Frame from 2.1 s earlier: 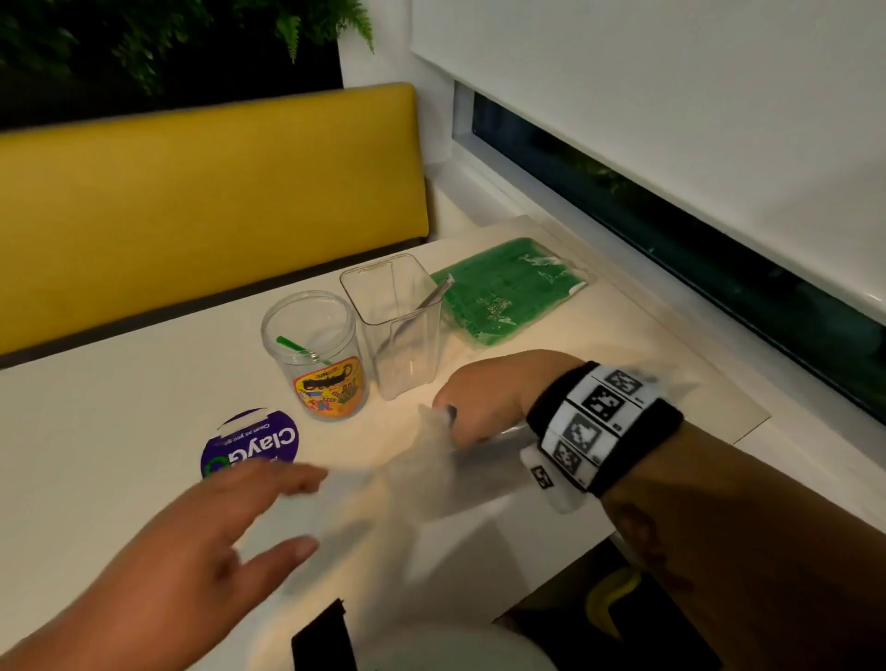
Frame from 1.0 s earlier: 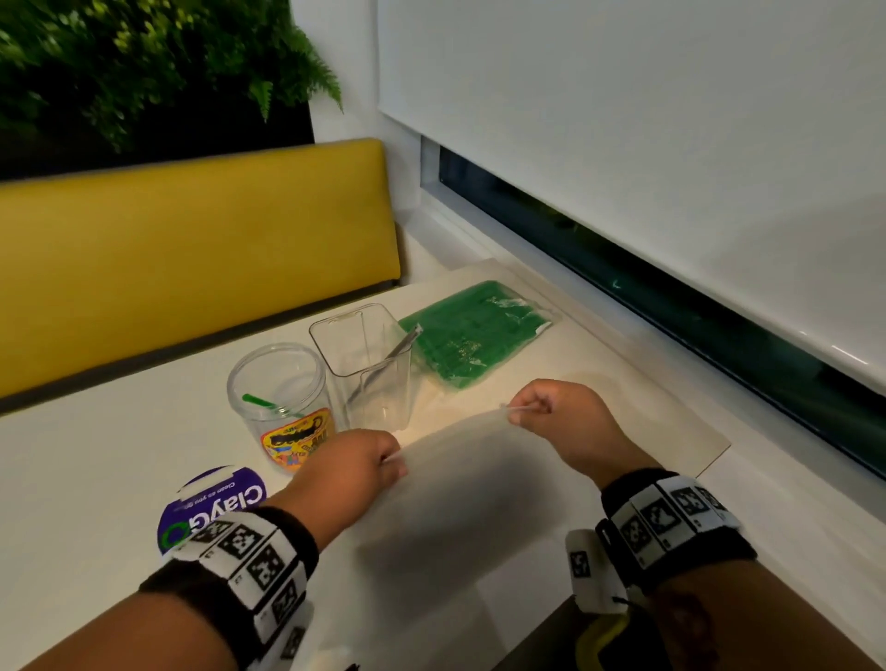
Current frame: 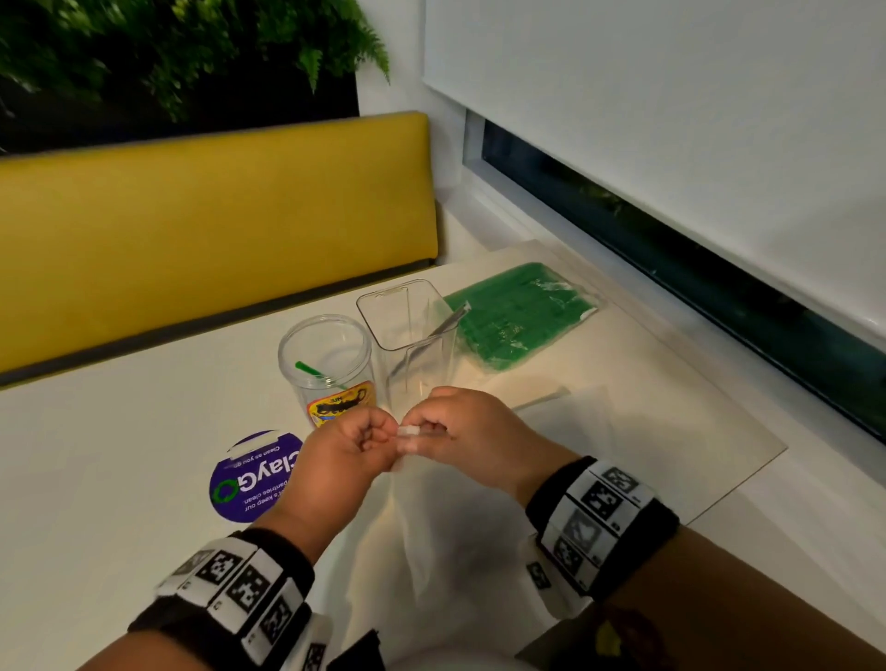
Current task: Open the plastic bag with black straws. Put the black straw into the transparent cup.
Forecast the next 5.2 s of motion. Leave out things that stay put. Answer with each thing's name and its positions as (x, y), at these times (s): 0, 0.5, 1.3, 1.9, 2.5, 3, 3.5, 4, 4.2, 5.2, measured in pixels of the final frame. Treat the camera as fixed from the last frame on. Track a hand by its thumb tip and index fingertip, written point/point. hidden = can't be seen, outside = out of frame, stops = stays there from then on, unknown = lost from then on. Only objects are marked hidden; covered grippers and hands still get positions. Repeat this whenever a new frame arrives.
translucent white plastic bag: (464, 519) (474, 490) (474, 505) (462, 520) (454, 499) (501, 509) (463, 488) (482, 492) (487, 503) (494, 459)
left hand: (405, 447)/(397, 444) (385, 422)/(384, 431) (441, 435)/(436, 435) (439, 444)/(437, 448) (438, 419)/(446, 433) (530, 388)/(500, 371) (460, 454)/(459, 433) (418, 501)/(426, 384) (426, 523)/(480, 404) (443, 512)/(463, 442)
right hand: (402, 443)/(405, 428) (480, 402)/(482, 414) (509, 407)/(507, 416) (540, 401)/(525, 401) (493, 421)/(485, 428) (495, 435)/(502, 344) (470, 449)/(470, 391) (524, 427)/(522, 413) (542, 446)/(520, 439) (414, 494)/(414, 453)

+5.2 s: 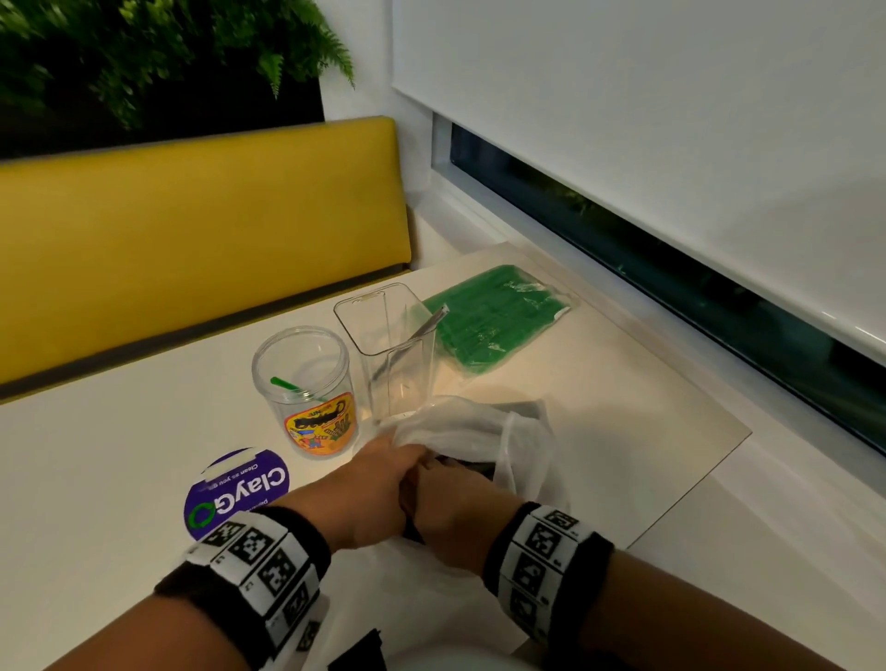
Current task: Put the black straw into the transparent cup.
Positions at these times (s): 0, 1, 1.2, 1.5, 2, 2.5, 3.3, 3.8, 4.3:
translucent white plastic bag: (478, 463) (437, 522) (460, 521) (446, 522) (450, 504) (481, 465) (458, 521) (460, 508) (447, 516)
bunch of wrapped black straws: (450, 477) (400, 259) (414, 179) (374, 332) stops
bunch of wrapped black straws: hidden hidden hidden hidden hidden (435, 509) (443, 432) (480, 128) (379, 291)
left hand: (430, 520)/(446, 448) (437, 511)/(416, 463) (435, 516)/(416, 449) (435, 518)/(419, 473) (411, 495)/(418, 469) (417, 516)/(453, 452) (398, 526)/(429, 446) (414, 530)/(437, 456) (415, 527)/(438, 455)
right hand: (400, 504)/(398, 462) (343, 226)/(352, 215) (382, 131)/(403, 122) (344, 310)/(396, 250) (382, 266)/(376, 254) (430, 553)/(405, 492) (427, 465)/(418, 440) (437, 90)/(460, 76) (328, 282)/(383, 221)

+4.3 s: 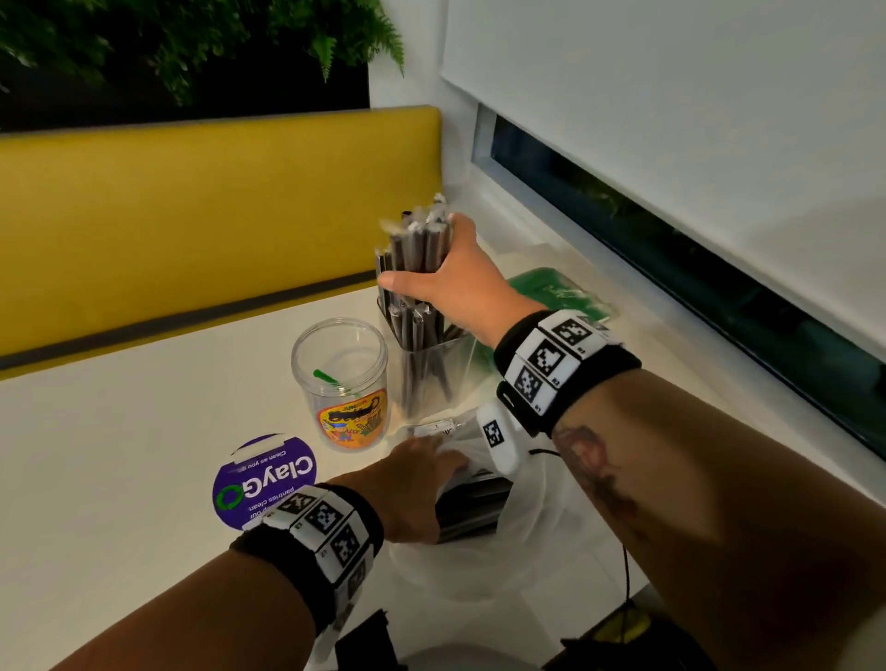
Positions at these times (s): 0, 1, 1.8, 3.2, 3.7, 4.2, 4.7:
translucent white plastic bag: (478, 526) (524, 477) (531, 470) (496, 502) stops
bunch of wrapped black straws: (422, 288) (427, 342) (427, 342) hidden hidden hidden hidden
bunch of wrapped black straws: hidden (452, 509) (459, 513) (476, 231) (467, 286) (452, 323) hidden
left hand: (442, 532)/(469, 460) (447, 519)/(472, 456) (449, 514)/(479, 438) (444, 404)/(441, 337) (458, 396)/(403, 332) (447, 404)/(399, 330) (461, 412)/(403, 341)
right hand: (378, 276)/(436, 216) (473, 530)/(464, 499) (465, 529)/(456, 502) (444, 190)/(468, 175) (437, 263)/(460, 245) (431, 252)/(418, 243) (401, 273)/(407, 238)

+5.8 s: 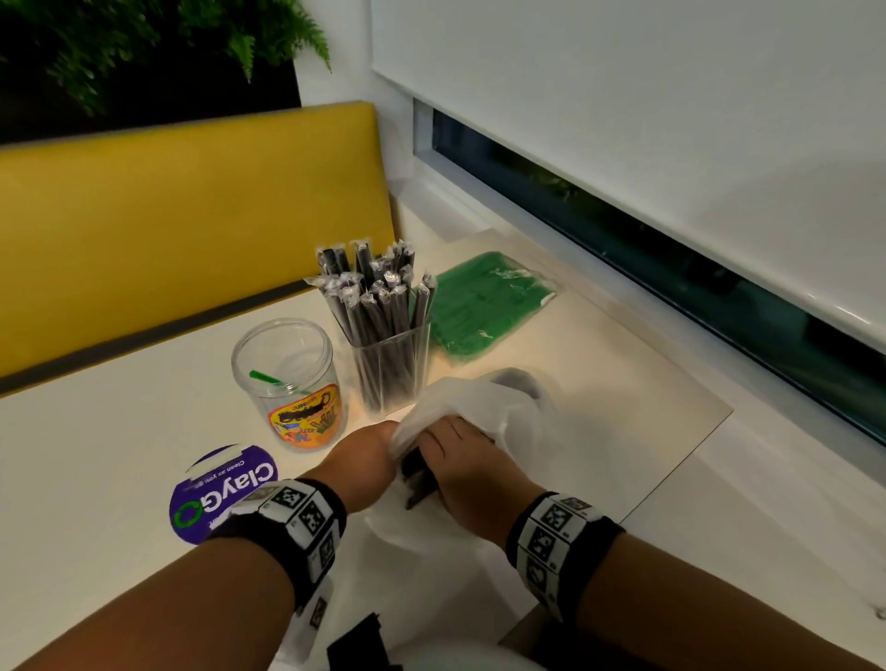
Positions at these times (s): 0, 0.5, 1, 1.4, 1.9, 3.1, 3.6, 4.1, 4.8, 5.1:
translucent white plastic bag: (478, 443) (474, 436) (459, 482) (462, 482) (469, 472) (469, 472) (469, 472) (474, 442) (456, 475) (455, 466)
bunch of wrapped black straws: (419, 475) (427, 488) (432, 406) (448, 362) (543, 146) (383, 306) hidden hidden hidden hidden
small bunch of wrapped black straws: hidden hidden (436, 458) (436, 458) (436, 458) (436, 458) (436, 458) (430, 480) (435, 417) (485, 367)
left hand: (393, 453)/(410, 444) (399, 451)/(403, 431) (385, 441)/(402, 446) (415, 453)/(402, 405) (421, 410)/(352, 347) (409, 372)/(367, 322) (417, 429)/(367, 379) (448, 478)/(444, 431) (390, 438)/(392, 432) (365, 446)/(369, 421)
right hand: (416, 459)/(419, 451) (443, 491)/(437, 477) (413, 428)/(404, 405) (420, 390)/(422, 380) (502, 95)/(517, 86) (336, 278)/(337, 238) (454, 433)/(466, 446) (440, 477)/(445, 461) (426, 463)/(437, 439) (444, 394)/(457, 390)

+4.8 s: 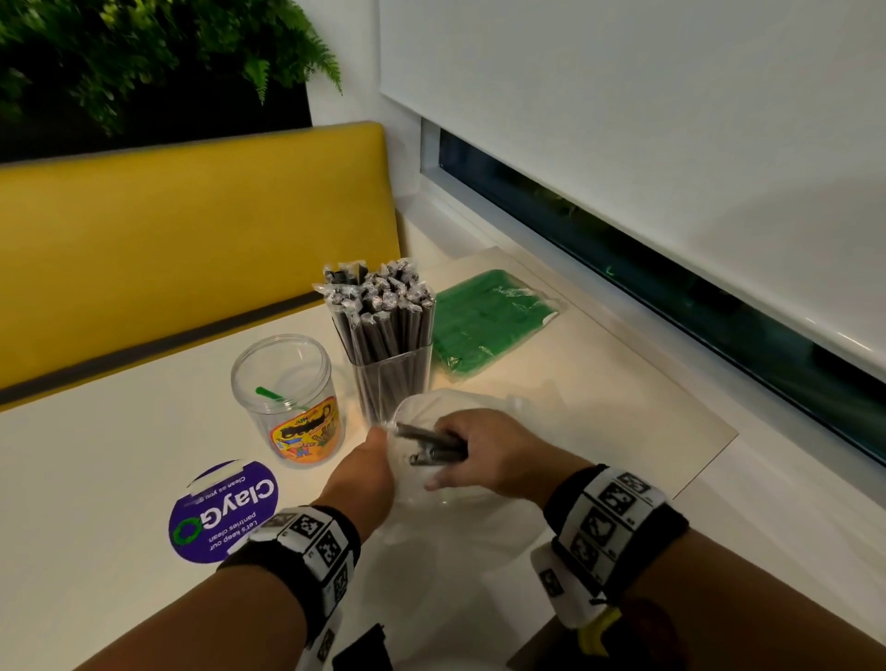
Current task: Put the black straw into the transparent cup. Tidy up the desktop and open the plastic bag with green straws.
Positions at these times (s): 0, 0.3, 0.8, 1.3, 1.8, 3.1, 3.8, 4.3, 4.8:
translucent white plastic bag: (457, 498) (456, 489) (452, 493) (452, 493) (452, 493) (520, 536) (536, 496) (548, 464) (584, 470)
small bunch of wrapped black straws: (436, 444) (486, 396) (594, 200) (432, 182) (435, 215) hidden hidden hidden hidden
left hand: (391, 457)/(394, 451) (366, 464)/(371, 439) (393, 471)/(368, 417) (416, 344)/(346, 305) (417, 345)/(364, 308) (537, 530)/(506, 502) unknown
right hand: (427, 485)/(439, 460) (446, 416)/(459, 413) (595, 142)/(598, 147) (392, 168)/(399, 179) (409, 205)/(410, 213) (550, 448)/(541, 436) unknown

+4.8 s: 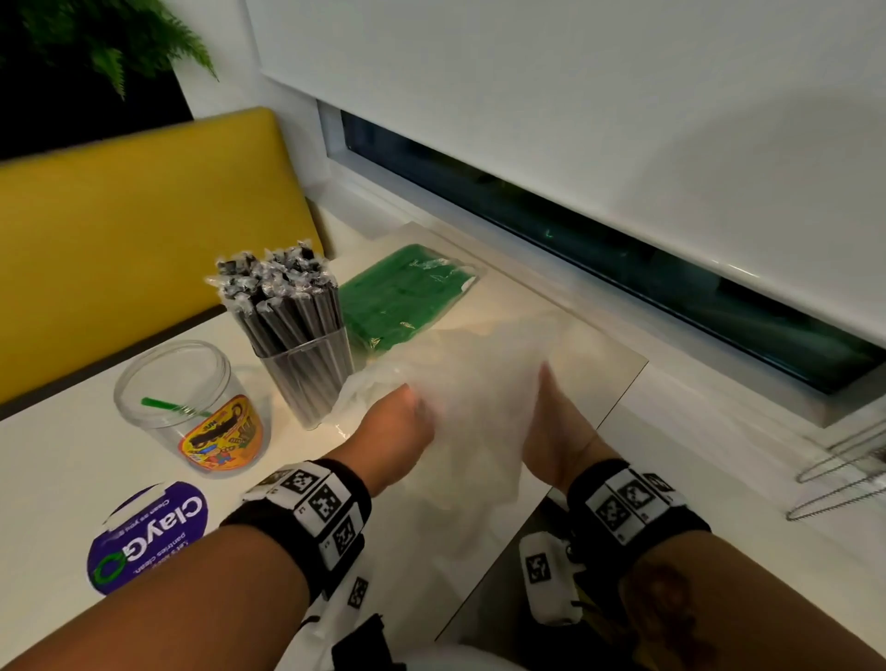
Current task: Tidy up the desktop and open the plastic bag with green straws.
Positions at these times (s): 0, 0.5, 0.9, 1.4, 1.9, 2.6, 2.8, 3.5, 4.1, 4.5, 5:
translucent white plastic bag: (471, 415) (473, 422) (472, 433) (457, 428) (468, 423) (484, 438) (455, 449) (511, 426) (478, 453) (469, 439) (468, 436)
left hand: (427, 414)/(431, 419) (376, 475)/(383, 470) (465, 447)/(452, 360) (460, 508)/(449, 434) (418, 457)/(333, 420) (351, 447)/(375, 440) (384, 435)/(382, 423) (507, 441)/(500, 358) (482, 505)/(471, 417) (460, 404)/(441, 390) (482, 450)/(476, 403)
right hand: (520, 348)/(485, 356) (593, 397)/(580, 387) (569, 440)/(543, 426) (498, 371)/(497, 376) (554, 403)/(565, 402) (642, 351)/(626, 331) (473, 367)/(468, 327) unknown

